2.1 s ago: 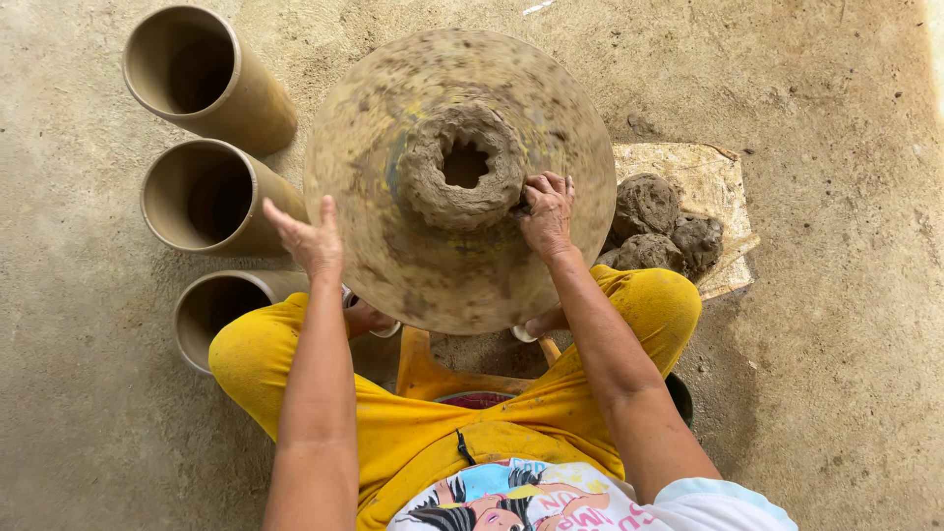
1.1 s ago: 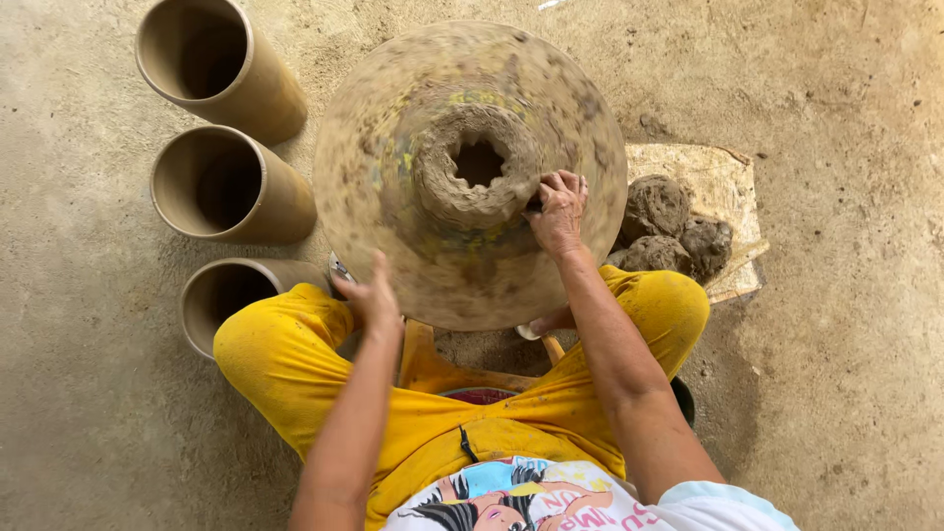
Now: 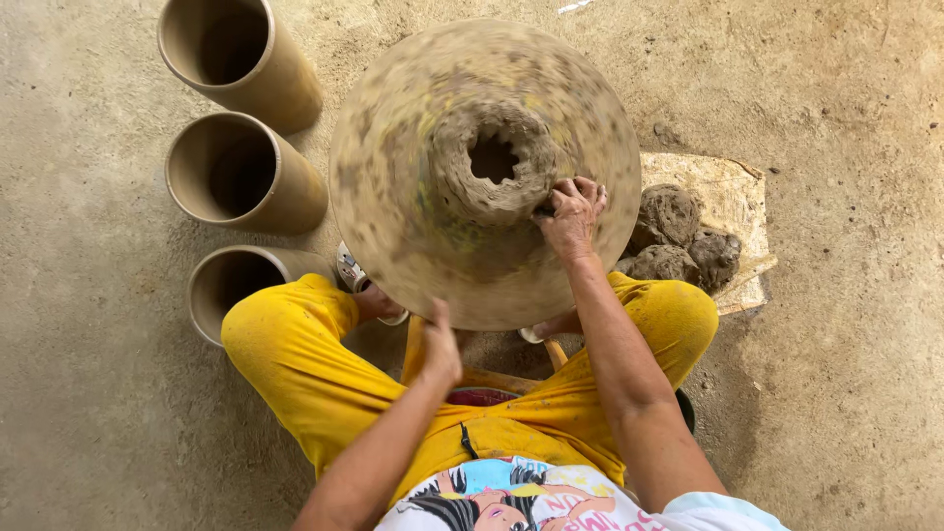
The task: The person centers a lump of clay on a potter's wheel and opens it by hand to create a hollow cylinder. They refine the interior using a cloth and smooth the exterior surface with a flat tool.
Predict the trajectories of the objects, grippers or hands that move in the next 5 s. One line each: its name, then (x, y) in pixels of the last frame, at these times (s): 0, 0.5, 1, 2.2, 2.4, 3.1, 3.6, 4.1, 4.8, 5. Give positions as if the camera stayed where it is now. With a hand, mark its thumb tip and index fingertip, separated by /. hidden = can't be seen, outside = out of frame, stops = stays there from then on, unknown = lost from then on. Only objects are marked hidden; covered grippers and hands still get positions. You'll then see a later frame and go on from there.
round potter's wheel: (485, 174) (485, 175) (491, 176) (491, 176) (491, 176) (491, 176) (491, 176) (481, 196) (468, 177) (469, 177)
hollow clay pot being shaped: (491, 159) (491, 162) (503, 154) (489, 163) (489, 163) (489, 163) (489, 163) (489, 163) (470, 158) (471, 157)
left hand: (438, 301)/(432, 310) (514, 346)/(516, 359) (520, 351)/(520, 348) (481, 355)/(481, 354) (481, 355)/(481, 356) (483, 360)/(484, 355) (503, 342)/(504, 331) (352, 148)/(302, 132) (497, 359)/(501, 354) (503, 367)/(507, 362)
right hand: (531, 215)/(539, 198) (525, 221)/(536, 202) (537, 257)/(546, 223) (621, 422)/(618, 412) (593, 420)/(591, 410) (591, 408)/(591, 403) (620, 388)/(621, 380) (553, 264)/(541, 223) (490, 146)/(518, 117) (490, 148)/(519, 120)

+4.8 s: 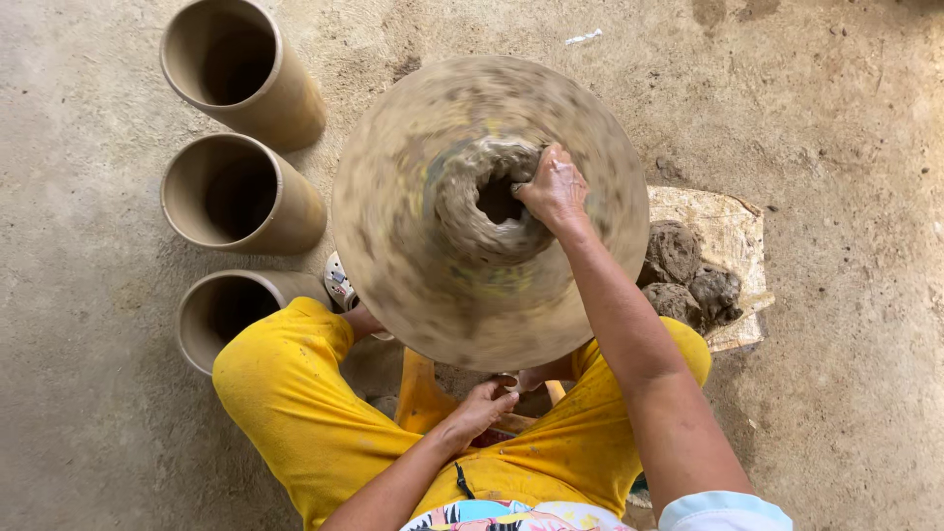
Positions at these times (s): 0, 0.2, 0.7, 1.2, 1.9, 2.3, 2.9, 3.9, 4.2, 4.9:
left hand: (515, 396)/(517, 389) (521, 403)/(522, 396) (402, 223)/(370, 197) (392, 288)/(334, 294) (527, 407)/(528, 403) (528, 416)/(526, 407) (483, 336)/(475, 335) (354, 223)/(301, 226) (387, 288)/(347, 288) (357, 235)/(307, 238)

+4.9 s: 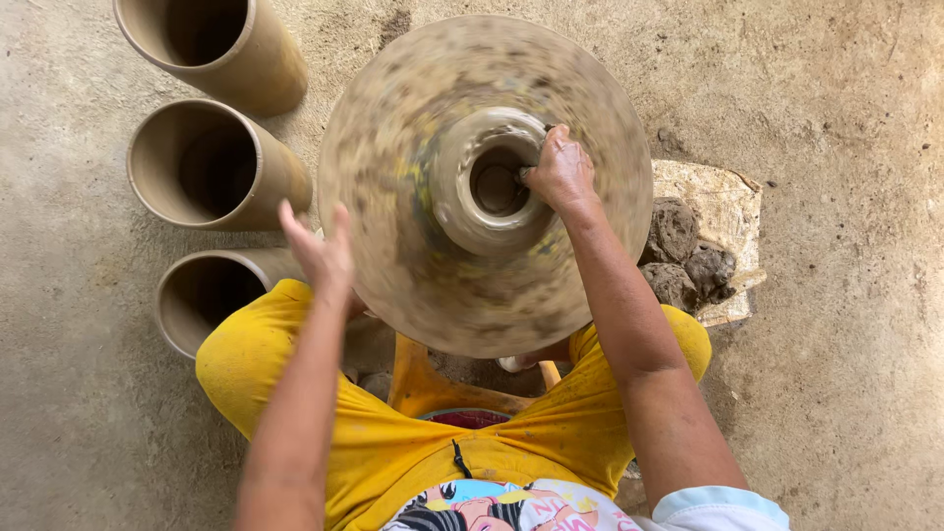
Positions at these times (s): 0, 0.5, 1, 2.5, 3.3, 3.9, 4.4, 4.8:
left hand: (345, 208)/(290, 209) (387, 279)/(345, 287) (394, 297)/(358, 298) (495, 367)/(497, 367) (497, 382)/(496, 376) (501, 385)/(492, 368) (506, 399)/(495, 370) (505, 402)/(495, 368)
right hand: (527, 174)/(557, 143) (531, 173)/(558, 142) (529, 168)/(554, 138) (530, 172)/(559, 131) (519, 180)/(556, 129) stops

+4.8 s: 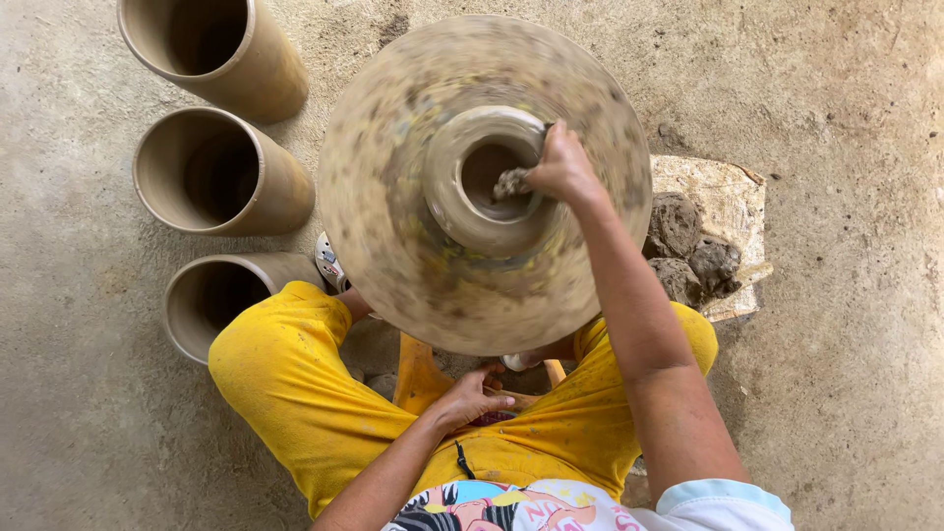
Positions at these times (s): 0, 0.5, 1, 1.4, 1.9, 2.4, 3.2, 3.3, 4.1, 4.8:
round potter's wheel: (485, 184) (542, 210) stops
hollow clay pot being shaped: (493, 178) (563, 202) stops
red cloth strip: hidden (657, 391) (657, 391) (657, 391) (657, 391) (657, 391) (620, 370) (619, 361) (649, 420) (638, 429)
left hand: (512, 402)/(502, 369) (494, 399)/(488, 371) (483, 399)/(474, 373) (483, 400)/(474, 376) (481, 405)/(473, 381) (485, 397)/(472, 373) (479, 394)/(467, 369) (478, 393)/(465, 369) (467, 383)/(458, 360) (471, 387)/(457, 362)
right hand: (526, 178)/(556, 121) (866, 244)/(877, 237) (906, 301)/(877, 296) (780, 302)/(793, 301) (575, 417)/(578, 404) (593, 424)/(621, 409) (597, 363)/(599, 371) (590, 363)/(590, 361) (612, 415)/(614, 401) (588, 398)/(590, 393)

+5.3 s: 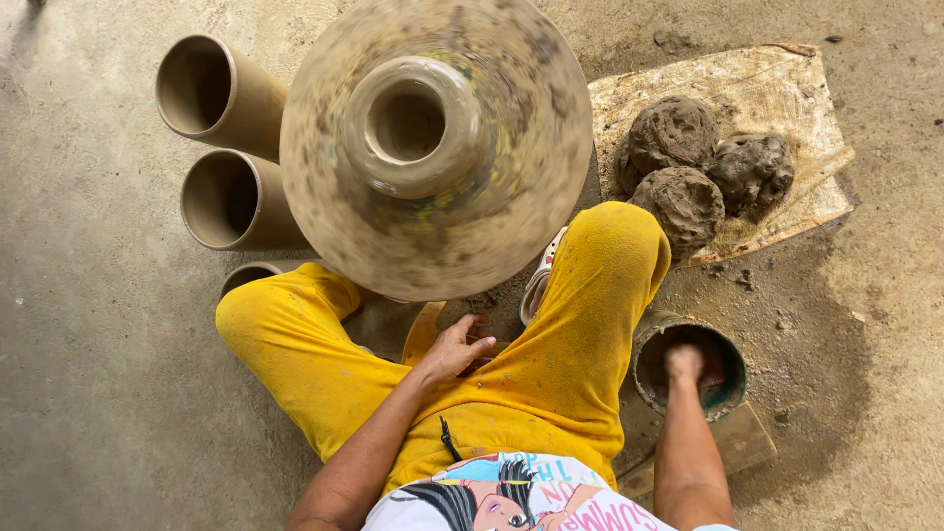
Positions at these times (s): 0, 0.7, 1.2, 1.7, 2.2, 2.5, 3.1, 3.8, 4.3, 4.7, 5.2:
round potter's wheel: (435, 145) (435, 145) (435, 145) (435, 145) (435, 145) (435, 145) (435, 145) (435, 145) (435, 145) (453, 146) (458, 134)
red cloth strip: (718, 377) (718, 381) (765, 390) outside outside (761, 390) (917, 445) outside (893, 264) (679, 95) outside
left hand: (492, 339)/(486, 320) (488, 346)/(483, 326) (559, 334)/(575, 280) (818, 421)/(853, 405) (915, 440)/(932, 438) (730, 368)/(736, 368) (867, 421)/(866, 424) outside outside (410, 114)/(361, 92) (384, 222)/(349, 232)
right hand: (669, 352)/(672, 351) (679, 342)/(684, 348) (765, 366)/(762, 363) (834, 446)/(912, 477) (691, 366)/(699, 345) (655, 363)/(661, 350) (653, 354)/(669, 335) (666, 357)/(684, 339) outside unknown

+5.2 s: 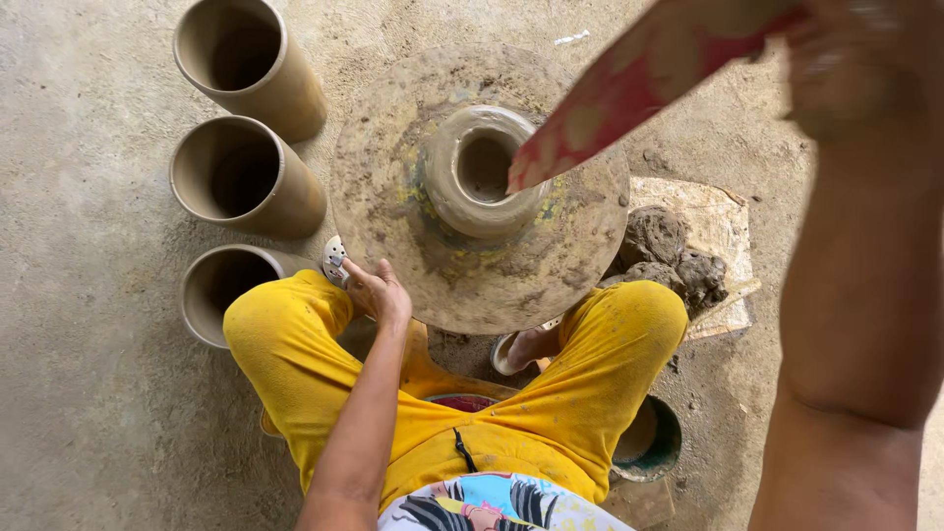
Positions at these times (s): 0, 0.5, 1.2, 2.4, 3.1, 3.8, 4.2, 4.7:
red cloth strip: (634, 81) (545, 86) (491, 176) (490, 164) stops
left hand: (380, 248)/(333, 247) (431, 171)/(428, 140) (366, 166)/(317, 134) (359, 247)/(339, 268) (471, 350)/(473, 341) (414, 289)/(392, 304) (351, 239)/(326, 255) (340, 198)/(308, 208)

